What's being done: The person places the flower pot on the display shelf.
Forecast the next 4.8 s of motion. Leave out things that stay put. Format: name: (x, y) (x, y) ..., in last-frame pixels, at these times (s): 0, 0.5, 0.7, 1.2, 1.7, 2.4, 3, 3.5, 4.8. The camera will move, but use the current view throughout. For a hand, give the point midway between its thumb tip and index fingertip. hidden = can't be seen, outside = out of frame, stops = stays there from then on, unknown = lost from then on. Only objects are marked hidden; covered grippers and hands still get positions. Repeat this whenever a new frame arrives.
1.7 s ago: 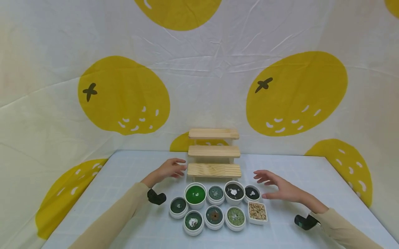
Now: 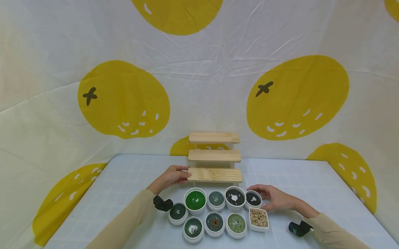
small round white pot with dark filling: (253, 200) (254, 196) (254, 194) (251, 185) (248, 177) (235, 161) (222, 148) (212, 140) (202, 133)
right hand: (253, 201) (254, 199) (253, 196) (251, 188) (247, 178) (235, 162) (222, 149) (211, 141) (201, 134)

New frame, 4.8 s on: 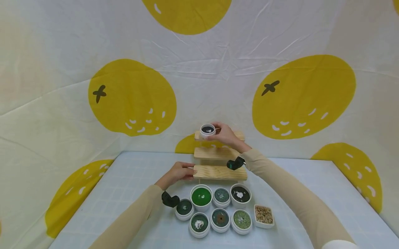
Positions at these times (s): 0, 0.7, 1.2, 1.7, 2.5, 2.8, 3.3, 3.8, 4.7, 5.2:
right hand: (206, 132) (205, 129) (203, 130) (205, 129) (211, 129) (216, 131) (226, 139) (234, 150) (245, 180) (253, 192)

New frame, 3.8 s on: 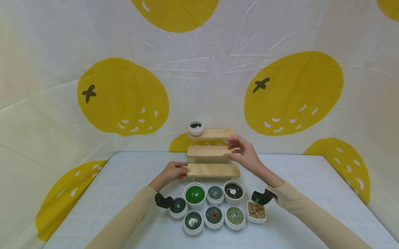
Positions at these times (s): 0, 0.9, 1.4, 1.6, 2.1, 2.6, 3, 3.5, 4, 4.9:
right hand: (226, 148) (237, 177) (245, 189) (247, 190) (253, 198) (257, 204) (258, 206) (258, 211) stops

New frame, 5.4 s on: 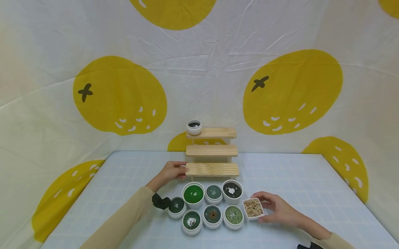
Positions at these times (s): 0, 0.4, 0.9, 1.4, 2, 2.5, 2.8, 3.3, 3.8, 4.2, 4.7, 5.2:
square white pot with pebbles: (253, 208) (252, 203) (253, 191) (248, 183) (239, 169) (227, 159) (223, 153) (217, 141) (214, 135) (213, 130) stops
right hand: (255, 210) (255, 204) (255, 192) (250, 184) (240, 170) (230, 159) (225, 153) (220, 141) (217, 133) (216, 128) stops

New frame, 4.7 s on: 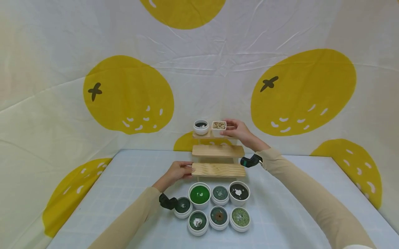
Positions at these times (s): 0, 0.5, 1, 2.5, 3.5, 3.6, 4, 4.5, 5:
right hand: (221, 127) (221, 126) (220, 125) (233, 132) (245, 170) (246, 173) (249, 185) (248, 194) (245, 194)

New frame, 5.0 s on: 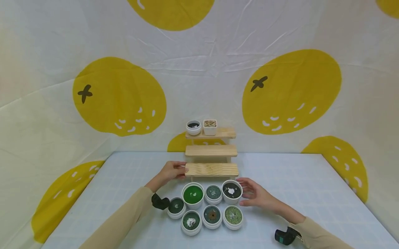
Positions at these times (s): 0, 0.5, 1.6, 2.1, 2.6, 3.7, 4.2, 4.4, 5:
large round white pot with dark filling: (232, 192) (232, 192) (232, 192) (232, 192) (235, 186) (238, 150) (234, 138) (233, 133) (229, 126)
right hand: (238, 193) (237, 194) (233, 193) (232, 193) (235, 188) (238, 150) (234, 137) (234, 133) (229, 125)

